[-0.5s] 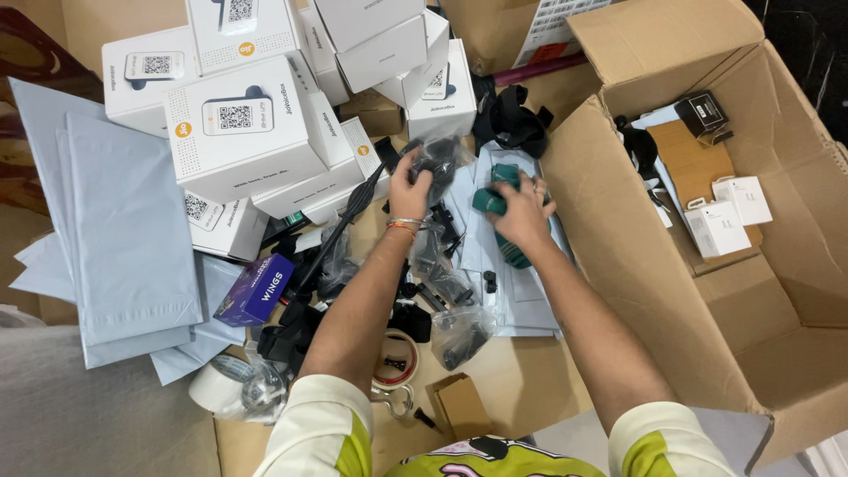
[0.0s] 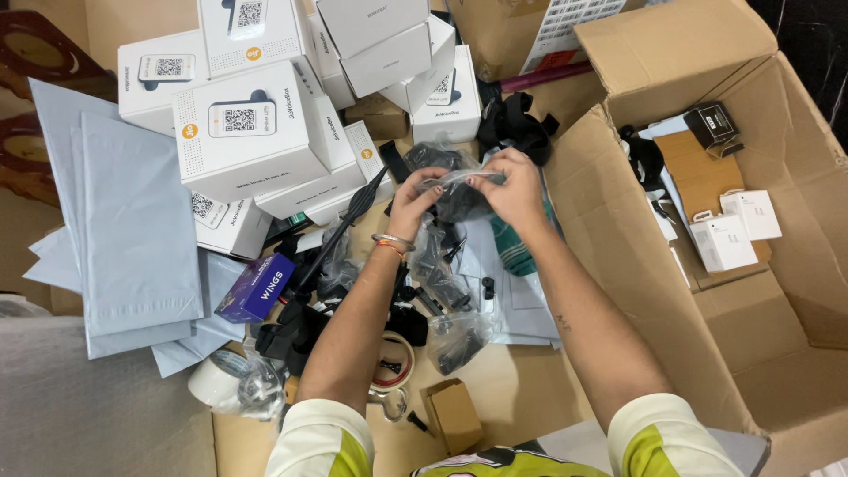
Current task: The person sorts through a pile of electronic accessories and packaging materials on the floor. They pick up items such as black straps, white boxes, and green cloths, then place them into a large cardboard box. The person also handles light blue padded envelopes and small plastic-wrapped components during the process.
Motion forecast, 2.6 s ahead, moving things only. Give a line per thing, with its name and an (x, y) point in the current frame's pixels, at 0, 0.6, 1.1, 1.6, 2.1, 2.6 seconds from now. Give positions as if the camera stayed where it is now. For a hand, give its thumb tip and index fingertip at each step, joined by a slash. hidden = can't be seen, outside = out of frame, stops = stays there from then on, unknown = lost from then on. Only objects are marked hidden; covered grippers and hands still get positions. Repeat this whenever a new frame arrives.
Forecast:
clear plastic bag with black parts: (460, 196) (470, 221) (456, 235) (442, 245) (445, 240) (457, 234)
left hand: (437, 194)/(441, 178) (455, 217)/(447, 215) (441, 226)/(434, 212) (430, 237)/(419, 241) (424, 234)/(423, 219) (441, 221)/(440, 207)
right hand: (472, 180)/(482, 173) (469, 227)/(465, 208) (458, 219)/(459, 208) (445, 225)/(439, 214) (452, 226)/(450, 210) (474, 209)/(462, 201)

